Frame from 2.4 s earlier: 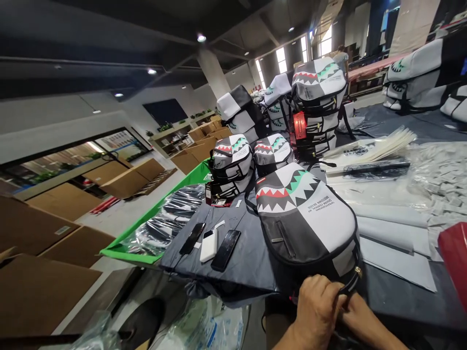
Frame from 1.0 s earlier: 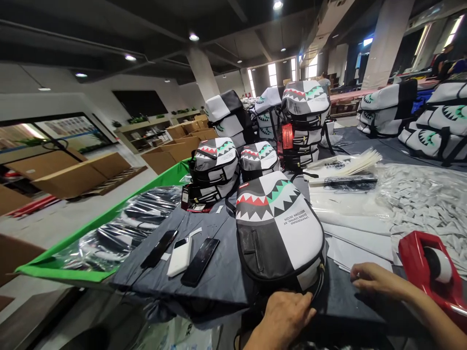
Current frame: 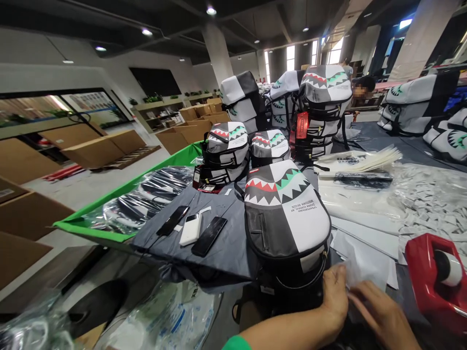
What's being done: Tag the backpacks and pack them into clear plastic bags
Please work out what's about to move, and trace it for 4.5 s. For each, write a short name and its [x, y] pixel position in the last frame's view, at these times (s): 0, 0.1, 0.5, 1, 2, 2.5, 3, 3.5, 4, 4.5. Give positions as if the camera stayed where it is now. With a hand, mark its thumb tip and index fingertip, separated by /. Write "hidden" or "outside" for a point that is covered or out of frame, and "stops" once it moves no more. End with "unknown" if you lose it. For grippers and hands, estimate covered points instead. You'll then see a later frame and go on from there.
black and white shark-mouth backpack: [287, 222] [287, 222] [287, 222] [287, 222] [287, 222] [287, 215] [287, 216] [284, 207] [288, 210] [284, 214]
translucent white wrapping sheet: [360, 270] [365, 273] [291, 302] [268, 288] [302, 268] [298, 277] [297, 282] [278, 252] [287, 247] [278, 271]
left hand: [342, 269]/[344, 270] [346, 287]/[351, 292] [286, 292]/[289, 290] [276, 284]/[276, 286] [299, 288]/[303, 281] [296, 289]/[300, 283] [300, 296]/[291, 292] [275, 249]/[264, 232] [275, 226]/[269, 228] [272, 250]/[264, 255]
right hand: [356, 295]/[352, 293] [354, 307]/[347, 292] [317, 296]/[313, 291] [317, 287]/[296, 282] [319, 253]/[324, 256] [324, 269]/[316, 268] [324, 266]/[325, 276] unknown

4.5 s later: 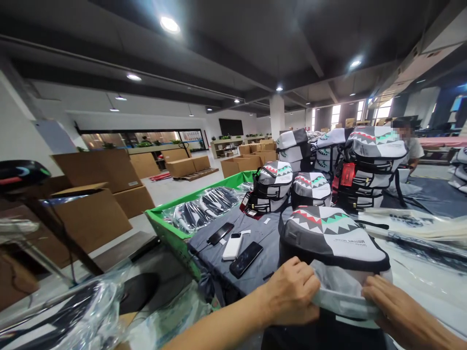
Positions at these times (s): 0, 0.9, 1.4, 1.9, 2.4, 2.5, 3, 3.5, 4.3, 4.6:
translucent white wrapping sheet: [343, 292] [336, 332] [343, 337] [346, 340] [344, 343] [341, 349] [361, 344] [362, 341] [344, 337] [376, 319]
left hand: [319, 289]/[310, 292] [325, 329]/[321, 313] [328, 349]/[322, 348] outside/[318, 345] outside/[316, 343] outside [334, 343]/[330, 342] outside outside/[329, 314] [373, 304]/outside
right hand: [378, 296]/[364, 300] [363, 331]/[350, 325] [362, 318]/[360, 336] [362, 314]/[370, 334] [372, 320]/[373, 340] [375, 333]/[374, 349] outside [378, 320]/[372, 329] [366, 329]/[354, 319] [374, 335]/[362, 324]

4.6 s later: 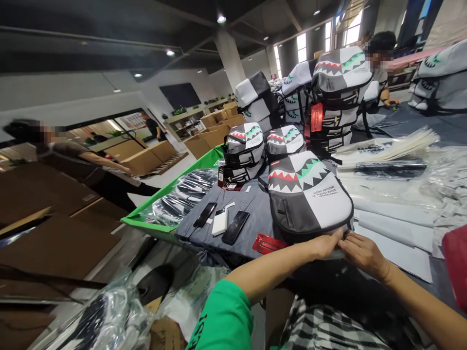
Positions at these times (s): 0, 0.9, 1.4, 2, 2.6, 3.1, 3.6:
translucent white wrapping sheet: [343, 237] [347, 247] [342, 241] [343, 241] [340, 245] [343, 240] [343, 238]
piece of clear tape: hidden hidden hidden outside [347, 257] [342, 253] [340, 253]
left hand: [341, 228]/[344, 257] [338, 259]/[342, 264] [336, 253]/[341, 257] [336, 249]/[339, 261] [352, 274]/[342, 256] [343, 252]/[346, 251] [339, 251]/[342, 241]
right hand: [341, 249]/[332, 245] [341, 229]/[353, 239] [427, 257]/[426, 254] outside [350, 258]/[347, 268] [339, 253]/[337, 258] [347, 259]/[342, 262]

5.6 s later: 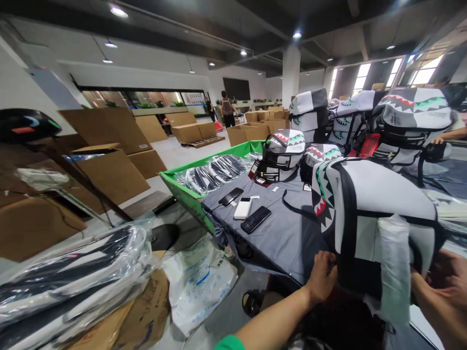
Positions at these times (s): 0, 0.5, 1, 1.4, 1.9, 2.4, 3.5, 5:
black and white shark-mouth backpack: hidden hidden [333, 227] [317, 230] [317, 222] stops
translucent white wrapping sheet: [394, 270] [394, 270] [394, 270] [394, 270] [271, 263] [272, 265] [279, 270] [284, 270]
red hang tags: hidden hidden hidden hidden [326, 311] [314, 297] hidden [316, 298]

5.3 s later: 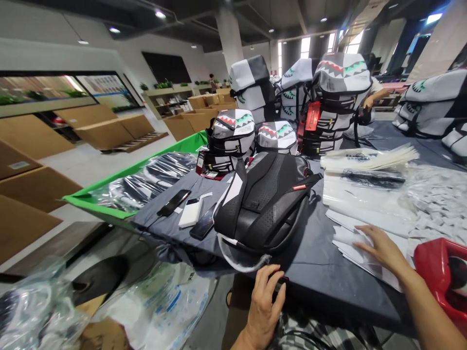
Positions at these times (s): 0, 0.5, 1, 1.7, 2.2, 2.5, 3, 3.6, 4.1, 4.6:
translucent white wrapping sheet: [365, 255] [365, 255] [364, 254] [359, 253] [320, 307] [318, 306] [316, 299] [285, 260] [282, 268] [283, 271]
red hang tags: [277, 285] [279, 286] [276, 284] [276, 284] [276, 284] [279, 295] [273, 317] [298, 297] [291, 288] [295, 287]
left hand: [279, 285]/[284, 275] [269, 287]/[276, 282] [318, 289]/[327, 282] [356, 277]/[342, 244] [302, 296]/[304, 284] [284, 295]/[281, 279] [262, 264]/[273, 281] [297, 288]/[292, 281] [270, 265]/[271, 262] [272, 258]/[268, 259]
right hand: [353, 239]/[354, 229] [364, 253]/[364, 257] [360, 249]/[370, 255] [368, 258]/[364, 252] [319, 288]/[323, 293] [318, 287]/[317, 280] [306, 272]/[311, 277] [271, 263]/[284, 265] [277, 260]/[283, 261] [280, 253]/[284, 251]

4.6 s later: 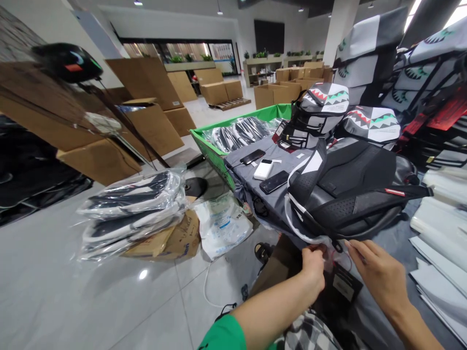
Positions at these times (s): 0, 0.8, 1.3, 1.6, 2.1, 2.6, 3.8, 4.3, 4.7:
translucent white wrapping sheet: [337, 262] [328, 264] [329, 268] [328, 265] [329, 275] [334, 279] [344, 304] [344, 306] [345, 299]
red hang tags: [344, 285] hidden hidden hidden hidden [340, 295] [338, 303] [338, 302] [345, 303]
piece of clear tape: hidden hidden hidden hidden hidden hidden hidden outside [338, 250]
right hand: [350, 246]/[348, 247] [334, 259]/[330, 254] [335, 247]/[334, 250] [330, 255]/[330, 253] [336, 249]/[335, 254] [334, 245]/[337, 253] outside outside [343, 253]/[345, 264]

